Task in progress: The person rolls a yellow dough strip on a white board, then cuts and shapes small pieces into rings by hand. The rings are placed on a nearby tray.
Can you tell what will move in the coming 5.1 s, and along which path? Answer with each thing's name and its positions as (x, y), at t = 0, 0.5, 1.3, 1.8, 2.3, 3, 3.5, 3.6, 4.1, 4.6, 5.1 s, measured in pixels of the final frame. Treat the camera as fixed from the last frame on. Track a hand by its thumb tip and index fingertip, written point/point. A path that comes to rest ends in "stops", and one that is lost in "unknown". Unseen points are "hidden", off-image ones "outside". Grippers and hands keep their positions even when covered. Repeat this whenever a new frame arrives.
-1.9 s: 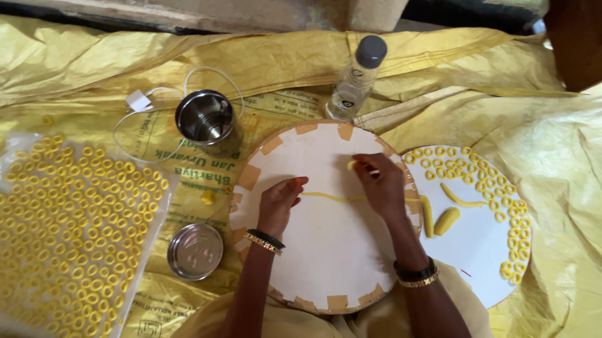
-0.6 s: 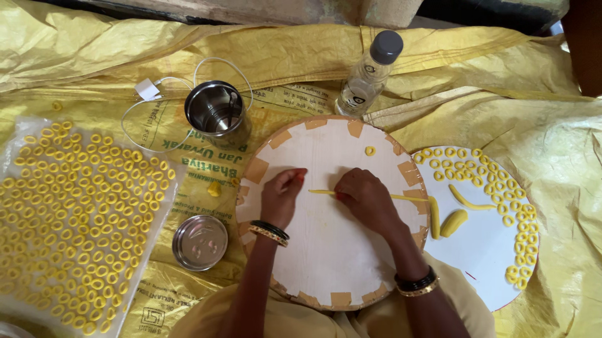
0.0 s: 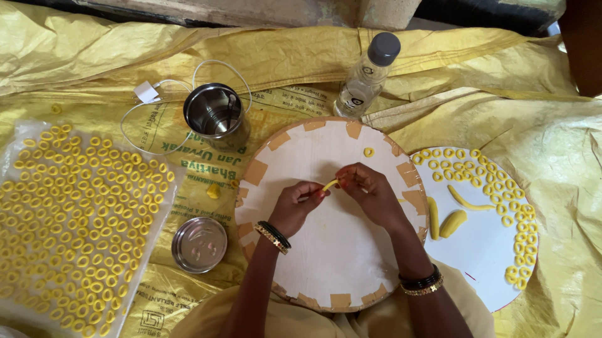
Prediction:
long yellow dough strip: (330, 185) (322, 183) (323, 186) (327, 193) (329, 189) (373, 199) (345, 201) stops
small yellow dough ring: (369, 151) (369, 151) (369, 151) (369, 151) (369, 151) (369, 151) (369, 151) (369, 151) (369, 151) (358, 167) (349, 181)
small yellow dough ring: hidden hidden hidden hidden (311, 176) (307, 177) (318, 187) (317, 187) (341, 180) (366, 173) (391, 165)
left hand: (322, 194)/(325, 191) (310, 184)/(315, 179) (320, 193)/(322, 183) (321, 198)/(321, 193) (309, 184)/(313, 173) (306, 188)/(309, 174) (315, 195)/(316, 192) (315, 197)/(315, 194) (314, 190)/(312, 184) (313, 191)/(311, 184) (308, 186)/(307, 179)
right hand: (341, 184)/(338, 177) (329, 193)/(329, 186) (326, 196)/(319, 202) (331, 204)/(327, 208) (333, 192)/(328, 195) (316, 212)/(312, 196) (328, 184)/(314, 182) (325, 187)/(313, 185) (390, 165)/(389, 144) (367, 165)/(364, 149) (354, 189)/(347, 178)

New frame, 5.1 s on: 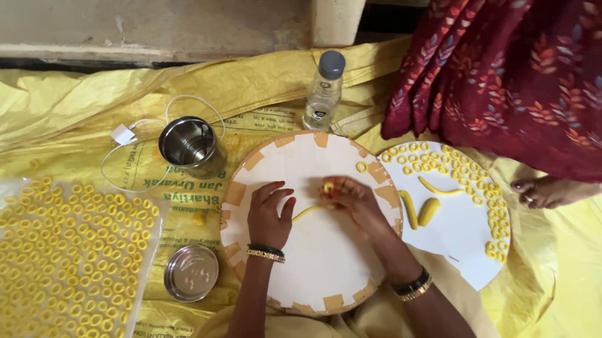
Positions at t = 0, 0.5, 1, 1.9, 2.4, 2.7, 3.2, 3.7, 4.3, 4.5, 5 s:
long yellow dough strip: (312, 208) (312, 208) (312, 208) (301, 214) (312, 200) (315, 199) (309, 195) (311, 198) (315, 203) (322, 196) (316, 200)
left hand: (292, 200)/(290, 192) (280, 190)/(279, 183) (275, 198)/(272, 187) (285, 207)/(287, 194) (303, 204)/(307, 198) (311, 207)/(314, 203) (300, 201)/(305, 192) (312, 205)/(315, 194) (310, 209)/(309, 204) (306, 199)/(305, 195) (297, 202)/(298, 192)

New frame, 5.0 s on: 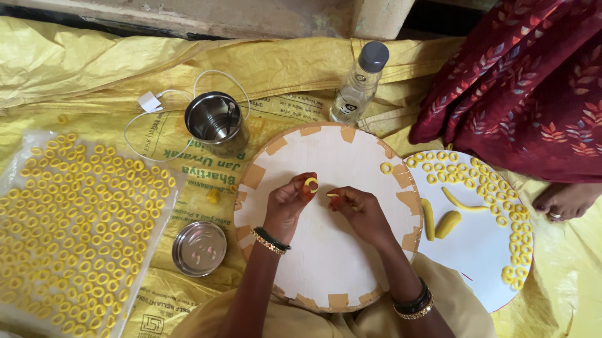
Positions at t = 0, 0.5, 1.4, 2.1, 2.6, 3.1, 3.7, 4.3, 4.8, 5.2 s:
long yellow dough strip: (333, 195) (329, 198) (327, 211) (327, 211) (327, 211) (327, 211) (327, 212) (339, 189) (324, 185) (322, 194)
small yellow dough ring: (311, 183) (307, 182) (309, 181) (331, 198) (392, 178) (383, 183) stops
left hand: (311, 195)/(313, 184) (309, 193)/(310, 182) (305, 190)/(312, 183) (322, 201)/(319, 189) (302, 189)/(303, 184) (300, 185)/(302, 181) (294, 181)/(296, 176) (323, 201)/(330, 202) (314, 193)/(321, 183) (320, 194)/(325, 191)
right hand: (335, 201)/(330, 197) (332, 204)/(328, 198) (330, 201)/(327, 190) (334, 200)/(330, 192) (398, 186)/(397, 173) (393, 182)/(395, 173) (344, 219)/(345, 214) (355, 191)/(352, 187) (337, 197)/(332, 193) (325, 210)/(325, 212)

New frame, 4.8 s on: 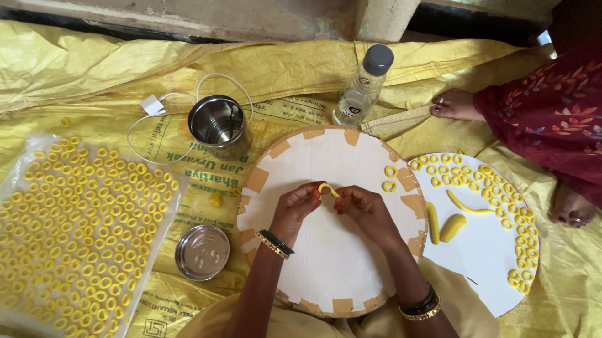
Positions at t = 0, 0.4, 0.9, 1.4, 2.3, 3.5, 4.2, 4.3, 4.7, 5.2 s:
long yellow dough strip: (327, 188) (326, 197) (331, 199) (330, 200) (329, 204) (322, 226) stops
left hand: (317, 196)/(324, 186) (323, 197)/(328, 193) (327, 206)/(328, 198) (327, 206)/(327, 201) (312, 193)/(313, 183) (307, 194)/(308, 181) (307, 194)/(307, 182) (307, 194)/(307, 181) (293, 186)/(303, 187) (291, 180)/(310, 176)
right hand: (340, 200)/(335, 196) (328, 213)/(329, 216) (335, 209)/(329, 214) (337, 206)/(335, 210) (331, 209)/(333, 202) (328, 213)/(329, 206) (328, 214)/(328, 206) (328, 214)/(328, 206) (327, 213)/(328, 207) (335, 200)/(333, 190)

